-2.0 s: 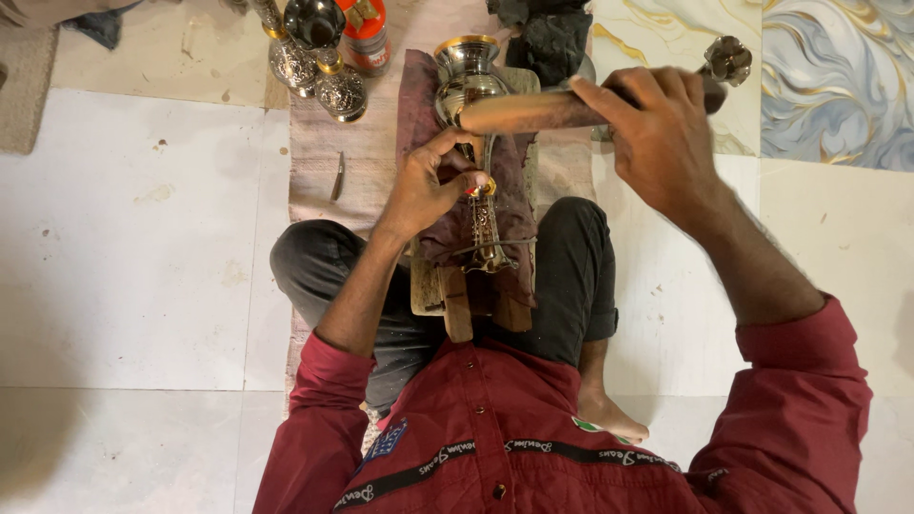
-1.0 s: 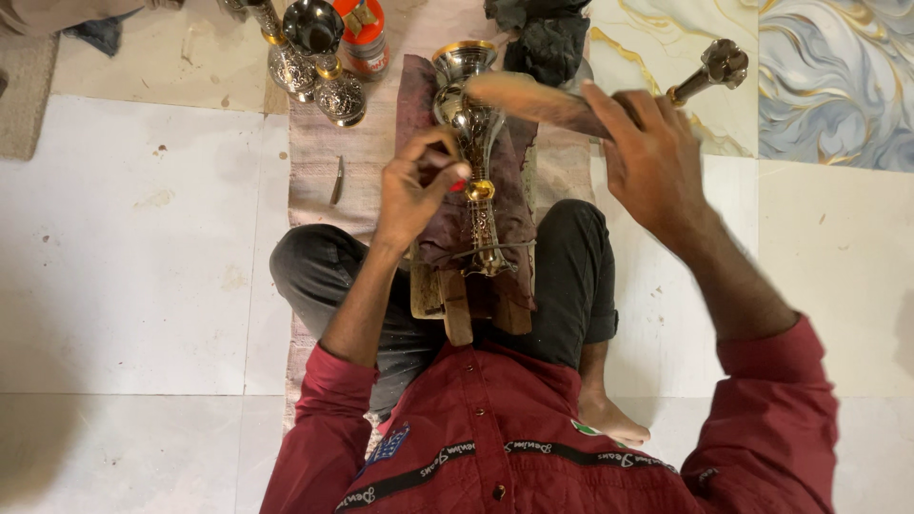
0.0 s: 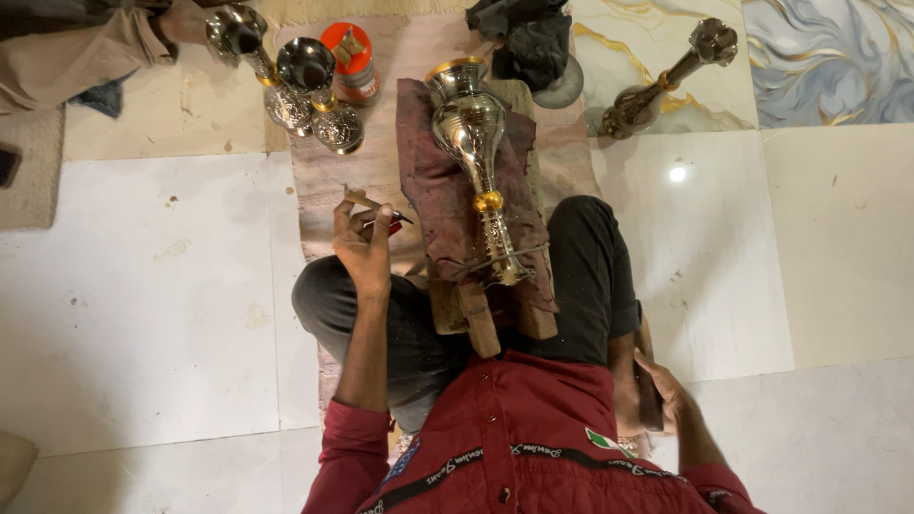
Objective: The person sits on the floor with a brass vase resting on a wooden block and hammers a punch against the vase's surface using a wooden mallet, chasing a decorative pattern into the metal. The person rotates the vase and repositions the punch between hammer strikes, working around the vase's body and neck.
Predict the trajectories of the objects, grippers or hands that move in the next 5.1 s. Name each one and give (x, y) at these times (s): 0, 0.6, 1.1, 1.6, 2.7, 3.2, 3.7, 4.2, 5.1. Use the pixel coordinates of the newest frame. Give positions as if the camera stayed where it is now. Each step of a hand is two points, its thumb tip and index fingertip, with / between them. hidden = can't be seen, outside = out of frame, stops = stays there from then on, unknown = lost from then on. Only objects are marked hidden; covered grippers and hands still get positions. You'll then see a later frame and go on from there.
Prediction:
wooden mallet stick: (647, 371) (649, 398) (663, 424) (647, 382) (503, 303) (504, 311) (507, 264) (520, 295) (639, 202)
small chasing punch: (377, 207) (388, 215) (387, 218) (368, 216) hidden hidden (457, 267) hidden hidden
shiny brass vase with gold bands: (480, 168) (480, 168) (480, 168) (480, 168) (506, 170) (530, 179) (488, 163) (494, 184) (483, 217)
wooden block stand: (481, 221) (481, 221) (481, 221) (481, 221) (475, 216) (475, 212) (477, 202) (476, 206) (471, 217)
maroon padding cloth: (468, 188) (468, 188) (468, 188) (468, 188) (469, 176) (485, 179) (479, 166) (473, 173) (470, 197)
left hand: (387, 204)/(362, 188) (396, 215)/(374, 200) (395, 218)/(376, 203) (375, 213)/(356, 203) (465, 352)/(432, 318) (460, 308)/(451, 290) (452, 271)/(452, 260) (468, 291)/(455, 283) (426, 249)/(431, 236)
right hand: (622, 331)/(612, 356) (635, 351)/(625, 379) (652, 373)/(631, 386) (626, 349)/(630, 372) (513, 301)/(507, 283) (515, 312)/(514, 291) (496, 266)/(504, 251) (501, 295)/(511, 283) (611, 230)/(625, 201)

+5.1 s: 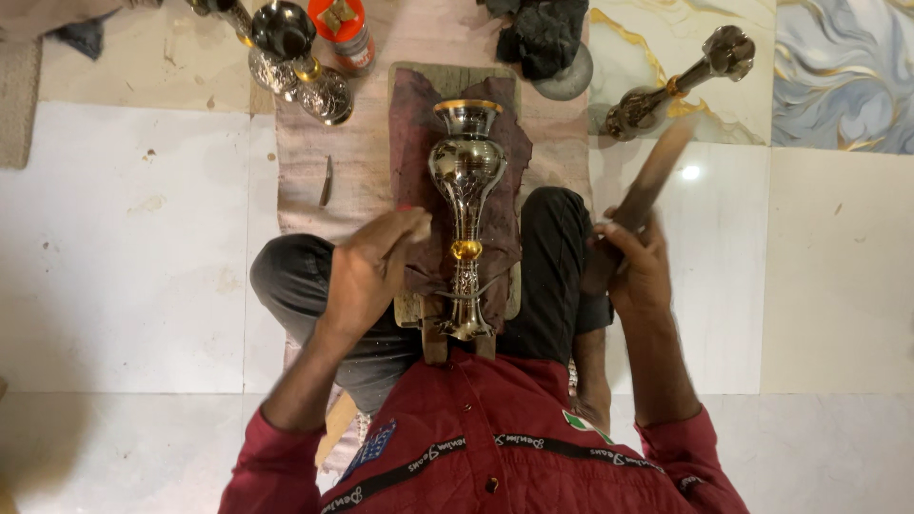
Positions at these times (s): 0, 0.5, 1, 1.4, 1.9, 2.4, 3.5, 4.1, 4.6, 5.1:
wooden mallet stick: (636, 207) (563, 211) (530, 164) (520, 163) (521, 145) (546, 121) (535, 151) (596, 104) (589, 99) (586, 101)
small chasing punch: hidden (467, 188) (458, 183) (469, 185) (482, 178) stops
left hand: (411, 230)/(418, 218) (474, 214)/(475, 184) (470, 207)/(468, 175) (480, 212)/(480, 174) (483, 211)/(491, 162) stops
right hand: (603, 232)/(623, 203) (547, 229)/(561, 224) (539, 207)/(561, 201) (537, 195)/(556, 182) (555, 181)/(561, 158) (545, 182)/(551, 163) (556, 184)/(563, 167) (561, 185)/(570, 162) (565, 184)/(570, 162) (568, 179)/(574, 157)

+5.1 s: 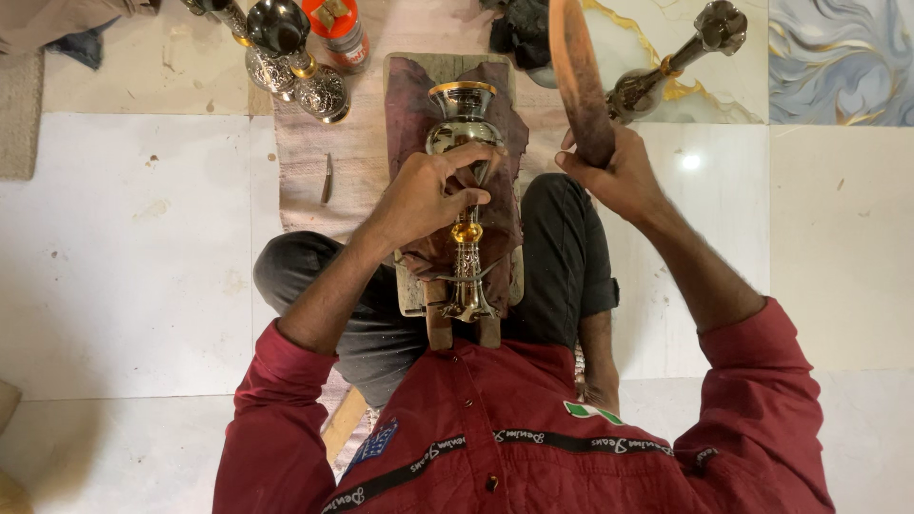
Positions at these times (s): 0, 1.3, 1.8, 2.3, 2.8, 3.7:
wooden mallet stick: (581, 89) (530, 138) (521, 135) (517, 133) (513, 134) (544, 169)
right hand: (567, 168)/(572, 146) (569, 150)/(574, 118) (572, 144)/(567, 110) (573, 137)/(566, 116) (565, 134)/(559, 105) (535, 216)/(557, 186)

